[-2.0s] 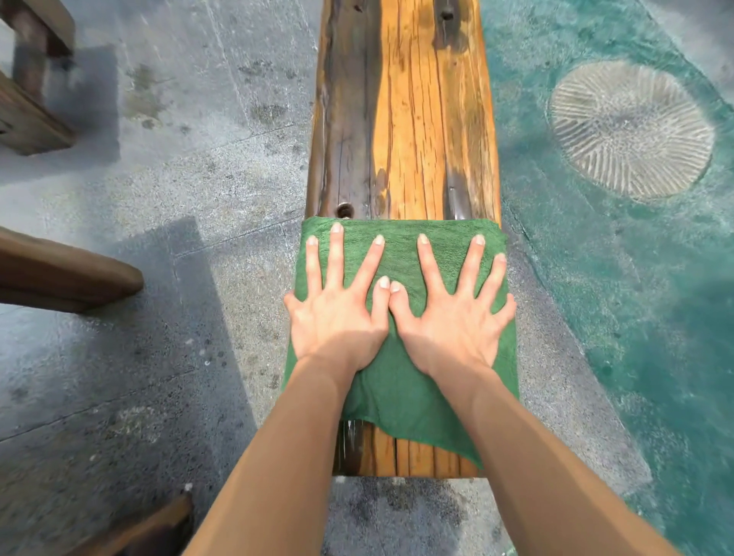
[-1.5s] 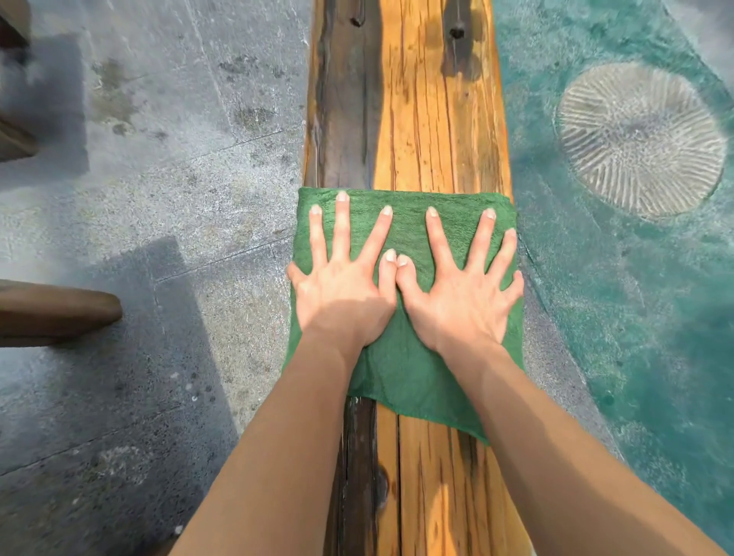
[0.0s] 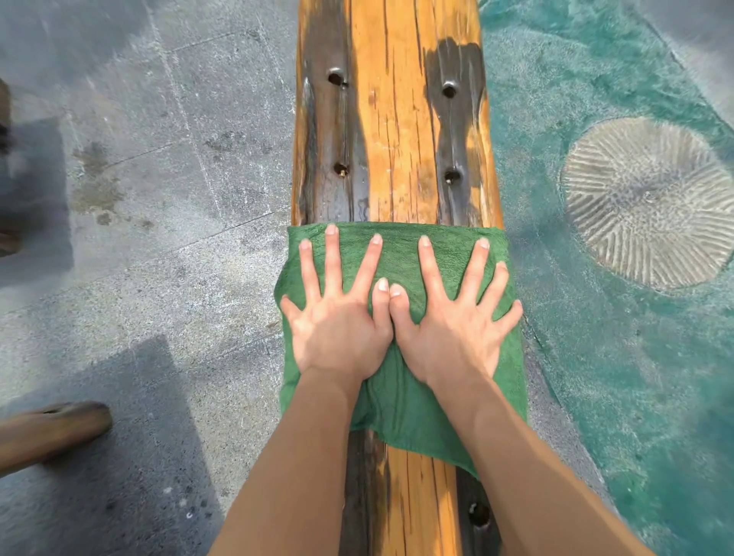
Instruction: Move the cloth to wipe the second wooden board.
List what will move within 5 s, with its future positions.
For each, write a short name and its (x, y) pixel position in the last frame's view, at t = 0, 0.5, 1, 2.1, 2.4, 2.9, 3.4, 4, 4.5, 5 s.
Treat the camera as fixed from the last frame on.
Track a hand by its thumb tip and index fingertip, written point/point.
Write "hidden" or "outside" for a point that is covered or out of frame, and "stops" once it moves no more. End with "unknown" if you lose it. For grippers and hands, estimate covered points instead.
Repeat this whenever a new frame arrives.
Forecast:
green cloth: (399, 336) (399, 283) (396, 235) (395, 121) (393, 108) (394, 85) (390, 58) (388, 94) (388, 165) (386, 82)
left hand: (380, 285)/(372, 237) (377, 230)/(372, 186) (377, 187)/(372, 145) (369, 84)/(363, 44) (369, 73)/(364, 35) (371, 50)/(366, 13) (370, 15)/outside (369, 76)/(368, 42) (356, 172)/(345, 138) (349, 0)/outside
right hand: (400, 288)/(430, 239) (398, 233)/(426, 187) (398, 188)/(426, 144) (385, 84)/(412, 44) (383, 70)/(411, 31) (385, 52)/(414, 16) (383, 17)/outside (383, 80)/(413, 37) (418, 133)/(445, 137) (421, 14)/outside

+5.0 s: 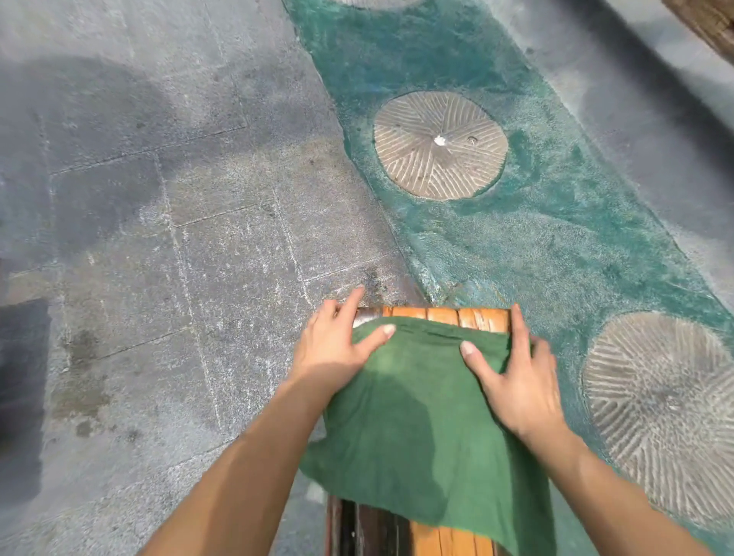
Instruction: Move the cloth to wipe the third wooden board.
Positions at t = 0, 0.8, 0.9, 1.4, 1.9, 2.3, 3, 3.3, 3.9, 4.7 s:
green cloth: (430, 424) (353, 96) outside hidden hidden outside outside outside outside outside
left hand: (389, 327)/(365, 290) (164, 156)/(89, 152) (60, 87)/outside unknown
right hand: (467, 347)/(514, 307) (547, 23)/(611, 43) outside unknown

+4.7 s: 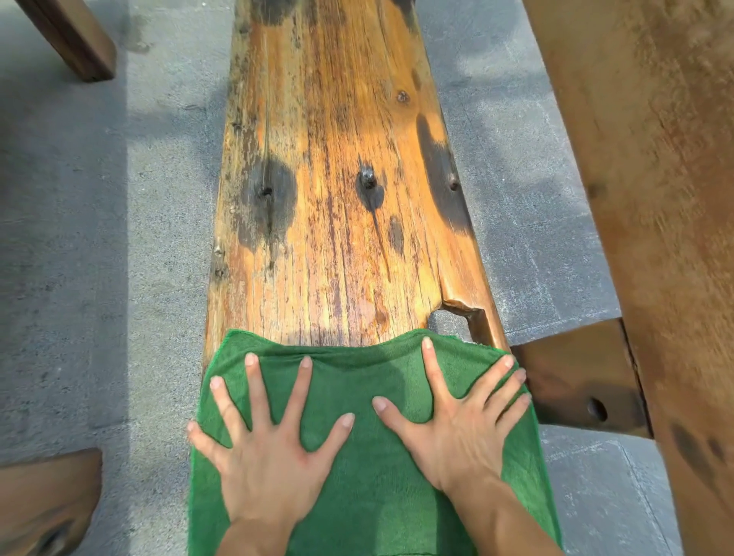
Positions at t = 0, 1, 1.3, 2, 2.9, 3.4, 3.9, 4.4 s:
green cloth: (369, 453) (356, 339) (353, 315) (349, 276) (345, 191) (341, 147) (342, 130) (340, 122)
left hand: (345, 417)/(305, 362) (337, 313)/(298, 269) (336, 287)/(298, 245) (333, 251)/(297, 216) (327, 168)/(294, 138) (325, 126)/(294, 100) (324, 119)/(294, 93) (322, 117)/(294, 94)
right hand: (381, 397)/(437, 338) (366, 291)/(424, 242) (365, 271)/(421, 227) (363, 237)/(415, 201) (357, 164)/(402, 132) (353, 120)/(394, 94) (350, 101)/(391, 75) (348, 92)/(389, 70)

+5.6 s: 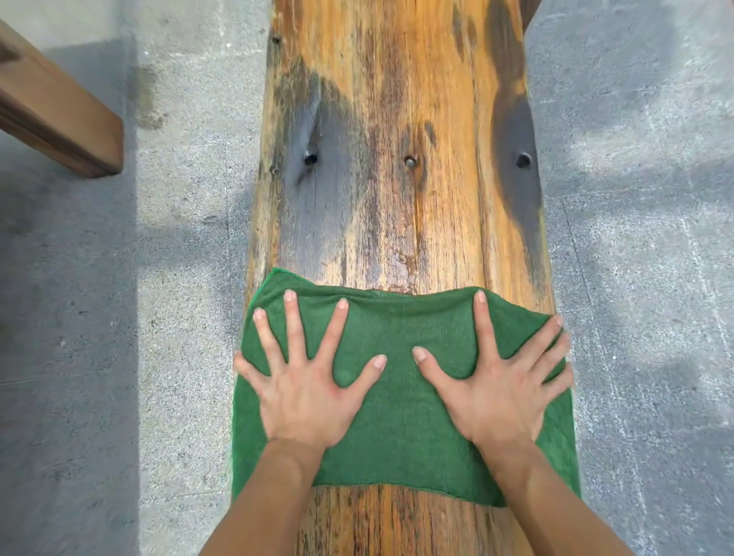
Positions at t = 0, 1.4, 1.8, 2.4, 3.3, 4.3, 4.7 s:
green cloth: (401, 390) (395, 279) (395, 236) (392, 200) (395, 157) (395, 86) (396, 46)
left hand: (377, 357)/(336, 300) (371, 251)/(337, 205) (372, 209)/(339, 165) (372, 177)/(339, 137) (376, 126)/(343, 88) (375, 71)/(344, 43) (372, 31)/outside
right hand: (423, 349)/(488, 294) (424, 235)/(482, 194) (418, 196)/(481, 156) (414, 166)/(477, 119) (417, 129)/(472, 93) (421, 45)/(470, 12) (420, 5)/outside

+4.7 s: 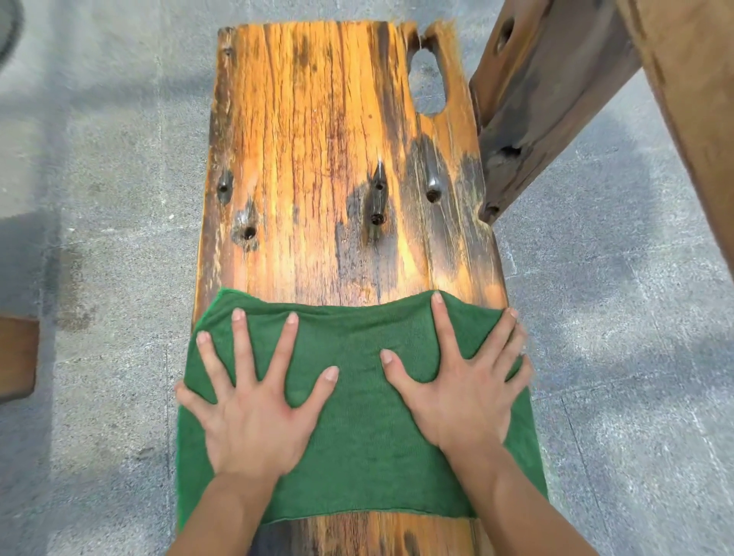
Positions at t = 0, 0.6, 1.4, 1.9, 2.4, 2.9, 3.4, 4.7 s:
green cloth: (360, 410) (355, 350) (350, 263) (349, 229) (348, 178) (350, 107) (351, 104) (346, 155)
left hand: (328, 372)/(288, 318) (323, 305)/(287, 258) (320, 206)/(288, 164) (318, 172)/(287, 134) (317, 111)/(287, 73) (316, 37)/(287, 15) (314, 16)/(291, 24) (317, 111)/(292, 87)
right hand: (389, 350)/(446, 294) (379, 280)/(432, 232) (372, 195)/(425, 147) (363, 158)/(417, 109) (361, 107)/(413, 67) (349, 39)/(398, 11) (349, 13)/(393, 11) (357, 93)/(412, 89)

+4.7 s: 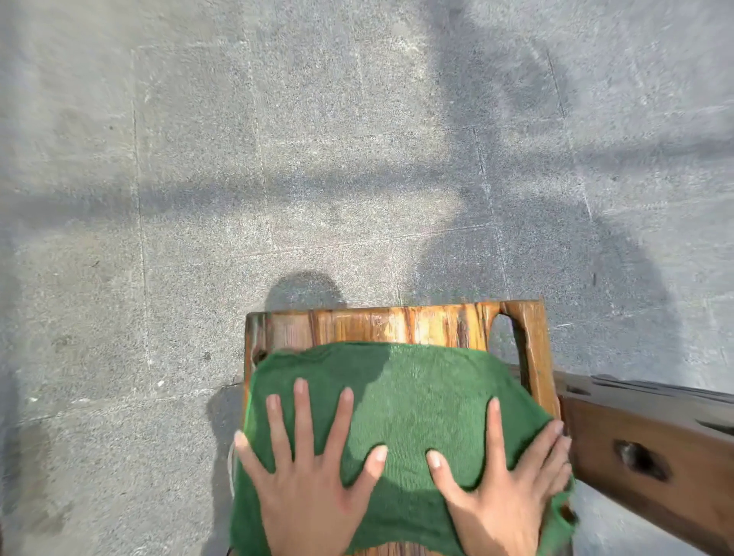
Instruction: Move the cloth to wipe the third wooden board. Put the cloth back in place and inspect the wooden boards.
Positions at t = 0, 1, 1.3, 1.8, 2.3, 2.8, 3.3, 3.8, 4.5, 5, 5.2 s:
green cloth: (399, 447) (247, 185) hidden hidden hidden hidden hidden hidden hidden hidden hidden
left hand: (378, 448)/(342, 388) (83, 163)/(92, 181) unknown
right hand: (433, 444)/(490, 397) (320, 146)/(365, 158) unknown

